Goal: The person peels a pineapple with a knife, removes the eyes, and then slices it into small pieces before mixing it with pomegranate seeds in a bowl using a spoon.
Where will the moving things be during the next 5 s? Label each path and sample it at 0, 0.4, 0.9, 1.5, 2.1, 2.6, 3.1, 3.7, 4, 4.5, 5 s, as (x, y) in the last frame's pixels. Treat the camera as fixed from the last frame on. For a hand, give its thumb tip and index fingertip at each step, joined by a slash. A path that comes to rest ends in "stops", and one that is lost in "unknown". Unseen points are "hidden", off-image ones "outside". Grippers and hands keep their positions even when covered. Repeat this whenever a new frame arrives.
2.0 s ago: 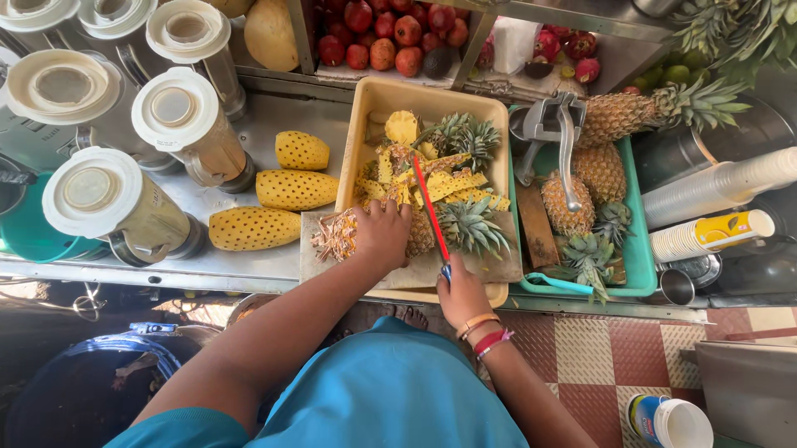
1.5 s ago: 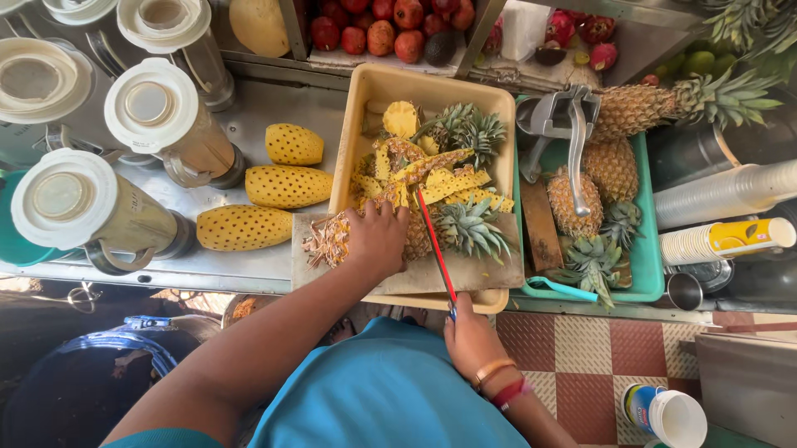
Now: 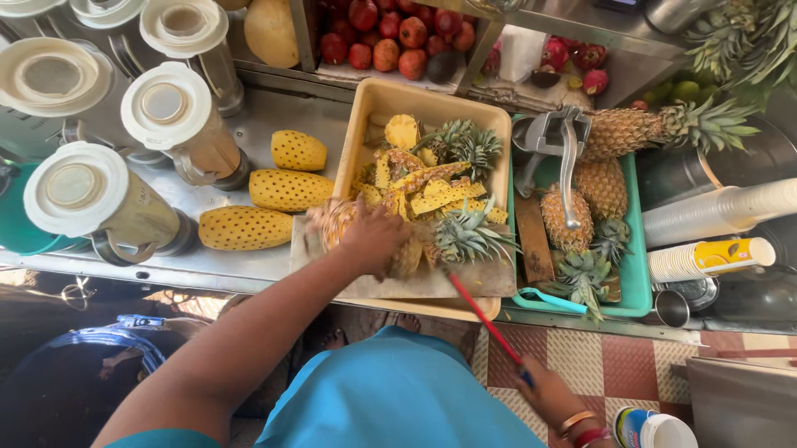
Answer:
long red knife with blue handle: (486, 324) (470, 243) (416, 292) (436, 239) (427, 247) (427, 257) (429, 275) (453, 293) (433, 254) (450, 178) (476, 254)
pineapple: (364, 235) (351, 236) (325, 244) (381, 251) (377, 246) (378, 243) (381, 243) (374, 247) (352, 227) (348, 230) (333, 220)
leafy pineapple crown: (466, 234) (465, 147) (448, 104) stops
round pineapple end slice: hidden hidden hidden hidden hidden hidden hidden (428, 236) (400, 200) (409, 163) (409, 163)
left hand: (379, 284)/(407, 233) (388, 260)/(345, 198) (348, 242)/(296, 199) (400, 284)/(384, 210) (401, 276)/(379, 213) (401, 276)/(382, 214) (403, 275)/(383, 215) (400, 274)/(379, 214) (379, 238)/(338, 192) (365, 249)/(331, 193) (354, 226)/(314, 184)
right hand: (515, 380)/(520, 366) (474, 296)/(478, 298) (458, 328)/(463, 331) (448, 301)/(457, 287) (447, 315)/(455, 296) (443, 316)/(452, 301) (438, 327)/(445, 310) (481, 339)/(487, 325) (460, 295)/(465, 280) (467, 233)/(477, 223) (504, 299)/(510, 301)

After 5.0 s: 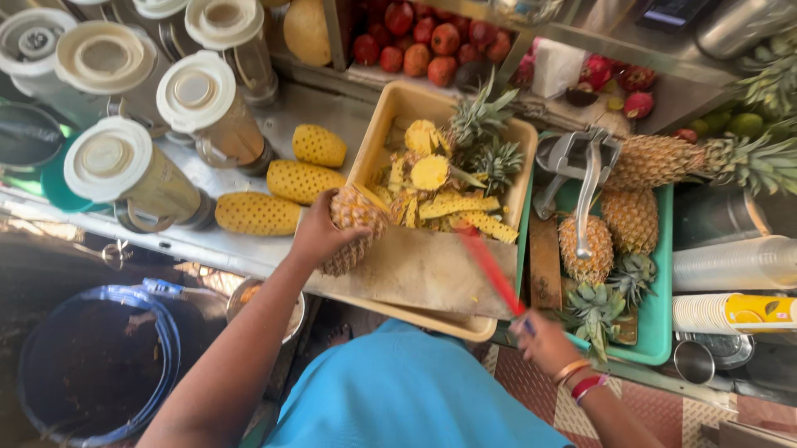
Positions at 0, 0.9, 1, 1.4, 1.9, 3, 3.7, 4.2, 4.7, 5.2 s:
long red knife with blue handle: (493, 275) (479, 244) (487, 236) (459, 245) (383, 218) (391, 216) (411, 256) (410, 248) (399, 219) (402, 236)
pineapple: (350, 229) (380, 242) (387, 244) (377, 252) (374, 242) (385, 238) (388, 237) stops
left hand: (368, 236)/(335, 193) (369, 269)/(344, 219) (377, 269)/(353, 216) (392, 284)/(382, 208) (410, 265)/(367, 199) (404, 264)/(373, 215) (406, 263)/(377, 214) stops
right hand: (517, 325)/(525, 328) (476, 303)/(477, 296) (488, 303)/(494, 288) (456, 300)/(452, 289) (414, 289)/(422, 269) (419, 280)/(425, 273) (428, 304)/(433, 295) (418, 282)/(425, 273) (410, 276)/(417, 272) (410, 285)/(417, 284)

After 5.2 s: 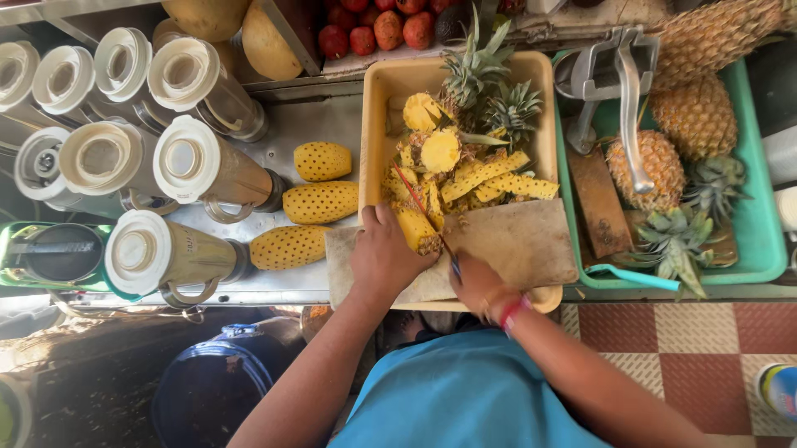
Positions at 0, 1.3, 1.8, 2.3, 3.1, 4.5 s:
long red knife with blue handle: (427, 221) (480, 227) hidden hidden (476, 207) (522, 190)
pineapple: (410, 231) (418, 262) (418, 245) (407, 254) (410, 248) (408, 246)
left hand: (436, 259)/(385, 213) (447, 280)/(412, 203) (454, 240)/(411, 192) (440, 254)/(393, 204) (442, 255)/(367, 207) (436, 254)/(376, 214)
right hand: (450, 270)/(458, 266) (482, 260)/(482, 252) unknown

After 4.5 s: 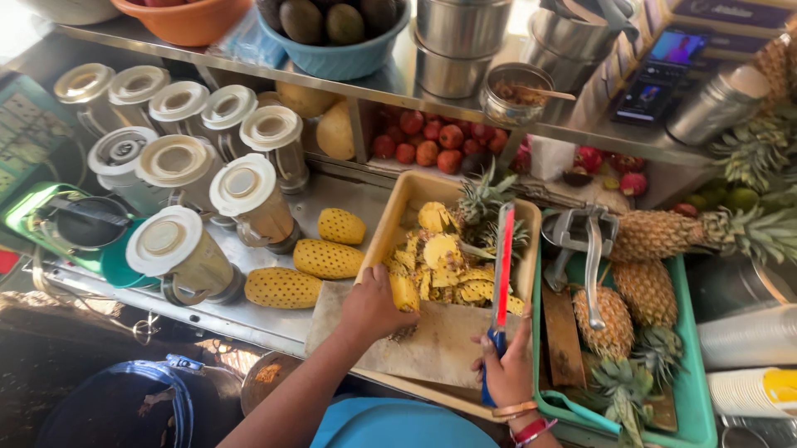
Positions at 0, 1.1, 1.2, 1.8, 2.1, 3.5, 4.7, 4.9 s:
long red knife with blue handle: (501, 286) (410, 280) (401, 255) (415, 283) (411, 273) (469, 336) (420, 291) (416, 279)
left hand: (418, 316)/(379, 268) (421, 317)/(385, 270) (423, 315)/(385, 270) (423, 319)/(387, 271) (423, 318)/(388, 270) (407, 325)/(399, 260) (421, 312)/(386, 269) (423, 311)/(387, 270)
right hand: (483, 337)/(511, 308) (446, 344)/(449, 335) (435, 323)/(437, 318) (441, 346)/(447, 336) (439, 333)/(440, 326) (487, 382)/(492, 375) (450, 352)/(454, 340) (443, 338)/(446, 328)

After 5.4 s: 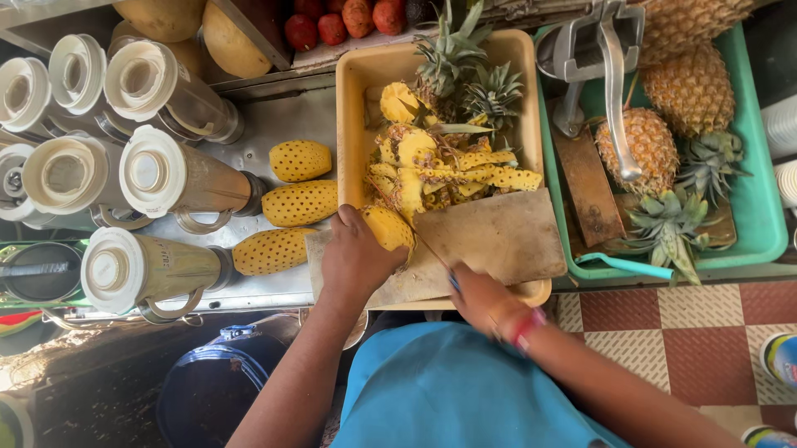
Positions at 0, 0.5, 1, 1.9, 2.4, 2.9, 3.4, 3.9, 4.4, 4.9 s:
long red knife with blue handle: (426, 244) (450, 268) (450, 238) (412, 234) (426, 245) (424, 242) (472, 258) (357, 199) (370, 197) (379, 195)
right hand: (449, 284)/(452, 271) (482, 323)/(483, 315) (477, 272)/(476, 254) (456, 286)/(460, 270) (452, 286)/(456, 272) (443, 286)/(449, 278) (510, 305)/(517, 301) (432, 255)/(430, 240) stops

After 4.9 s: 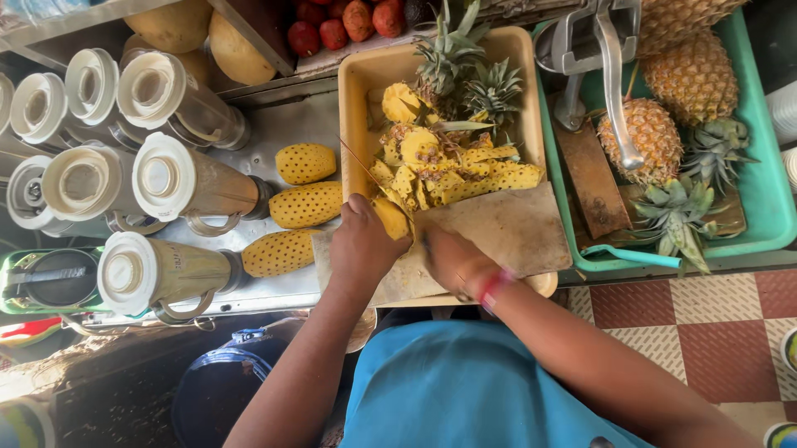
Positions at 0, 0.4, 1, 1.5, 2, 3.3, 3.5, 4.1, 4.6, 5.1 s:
long red knife with blue handle: (384, 194) (424, 239) (487, 240) (347, 194) (368, 186) (455, 264) (478, 230) (349, 209) (372, 203) (395, 214)
left hand: (412, 240)/(360, 206) (411, 241)/(360, 204) (407, 244)/(372, 198) (409, 236)/(355, 206) (409, 240)/(357, 206) (409, 227)/(362, 195) (404, 241)/(379, 199) (403, 242)/(354, 211) stops
right hand: (436, 257)/(434, 241) (446, 272)/(450, 262) (521, 297)/(525, 289) (421, 240)/(421, 231) (432, 244)/(426, 226) (492, 309)/(499, 306) (516, 284)/(522, 276) (430, 256)/(425, 239) (435, 253)/(431, 237) (441, 265)/(442, 251)

